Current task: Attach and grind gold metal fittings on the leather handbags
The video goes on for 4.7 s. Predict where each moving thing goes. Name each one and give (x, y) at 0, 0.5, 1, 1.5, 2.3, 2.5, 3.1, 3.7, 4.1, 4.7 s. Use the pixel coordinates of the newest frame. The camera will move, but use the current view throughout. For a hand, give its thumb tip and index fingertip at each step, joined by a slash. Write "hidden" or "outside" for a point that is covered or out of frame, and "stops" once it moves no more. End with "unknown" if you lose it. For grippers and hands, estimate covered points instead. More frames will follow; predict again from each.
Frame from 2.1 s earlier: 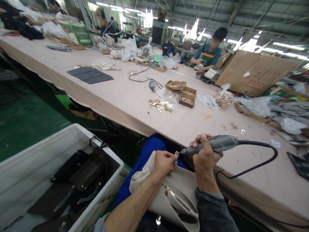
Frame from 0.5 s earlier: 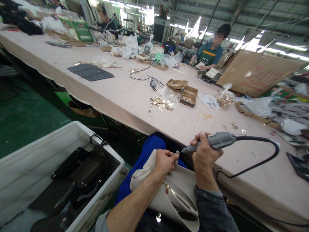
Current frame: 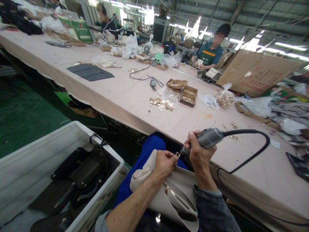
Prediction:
grey corded electric screwdriver: (204, 140) (214, 143) (245, 140) (225, 126) (220, 126) (219, 126) (219, 126) (220, 128) (220, 128) (216, 135)
beige leather handbag: (168, 191) (168, 192) (169, 187) (173, 174) (176, 171) (175, 171) (175, 172) (174, 172) (174, 172) (172, 176)
right hand: (191, 132)/(194, 134) (194, 141)/(198, 139) (235, 129)/(239, 131) (226, 119)/(228, 123) (221, 118)/(221, 123) (221, 118)/(220, 123) (222, 118)/(221, 123) (221, 120)/(222, 124) (222, 120)/(223, 125) unknown

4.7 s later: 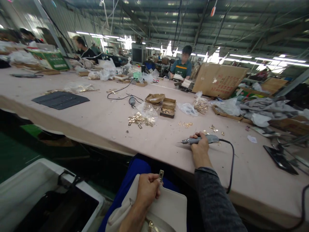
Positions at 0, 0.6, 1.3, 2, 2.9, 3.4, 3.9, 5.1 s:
grey corded electric screwdriver: (197, 145) (193, 160) (191, 160) (199, 163) (193, 164) (186, 165) (173, 164) hidden
beige leather handbag: (155, 210) (157, 227) (156, 228) (157, 229) (156, 228) (156, 229) outside (137, 220)
left hand: (163, 178)/(163, 181) (158, 185)/(163, 182) (158, 185)/(163, 184) (160, 180)/(162, 184) (158, 183)/(162, 183) (157, 186)/(162, 183) (158, 193)/(161, 193) (106, 188)/(105, 185)

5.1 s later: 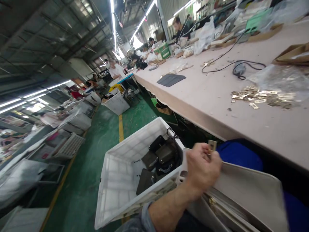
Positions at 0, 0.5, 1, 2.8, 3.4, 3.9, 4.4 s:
beige leather handbag: (234, 200) (172, 153) (177, 162) stops
left hand: (212, 152)/(208, 148) (181, 154)/(178, 150) (303, 217)/(299, 211) outside unknown

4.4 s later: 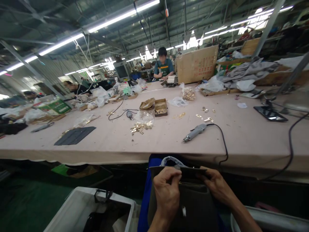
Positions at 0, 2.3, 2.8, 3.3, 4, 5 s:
olive leather handbag: (182, 201) hidden hidden hidden (172, 198) (172, 198)
gold metal fitting: hidden (195, 115) (195, 116) (185, 125) (171, 174) (171, 178)
right hand: (198, 177)/(201, 183) (196, 114)/(201, 114) (193, 116)/(196, 117) (185, 126)/(185, 126) (176, 172)/(174, 174) (171, 176)/(175, 178)

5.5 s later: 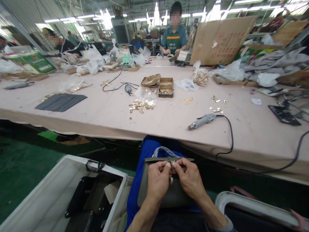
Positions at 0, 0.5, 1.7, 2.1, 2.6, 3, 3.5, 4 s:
olive leather handbag: (170, 184) (171, 184) (172, 188) (172, 188) (171, 189) (171, 190) (174, 193) (173, 189)
gold metal fitting: (172, 166) (173, 168) (173, 172) (172, 172) (173, 173) (171, 172) (173, 158) (170, 157)
left hand: (174, 162)/(174, 166) (174, 163)/(173, 166) (174, 167)/(172, 170) (173, 166)/(171, 169) (175, 165)/(170, 174) (175, 165)/(170, 170) (178, 161)/(179, 156) (173, 158)/(174, 158)
right hand: (174, 162)/(175, 169) (173, 171)/(174, 177) (174, 177)/(179, 175) (173, 177)/(175, 175) (172, 177)/(176, 176) (176, 181)/(168, 179) (174, 152)/(173, 156) (170, 153)/(169, 151)

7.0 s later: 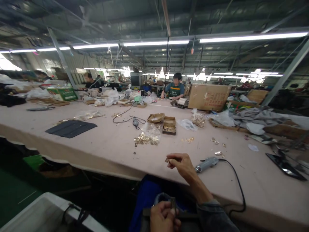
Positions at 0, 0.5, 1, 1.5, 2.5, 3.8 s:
small gold backing plate: (167, 160) (183, 186) (179, 204) (180, 201) (177, 205) (175, 205)
right hand: (168, 158)/(166, 156) (184, 190)/(182, 185) (182, 205)/(177, 203) (182, 196)/(179, 191) (178, 198)/(175, 197) (177, 205)/(168, 198)

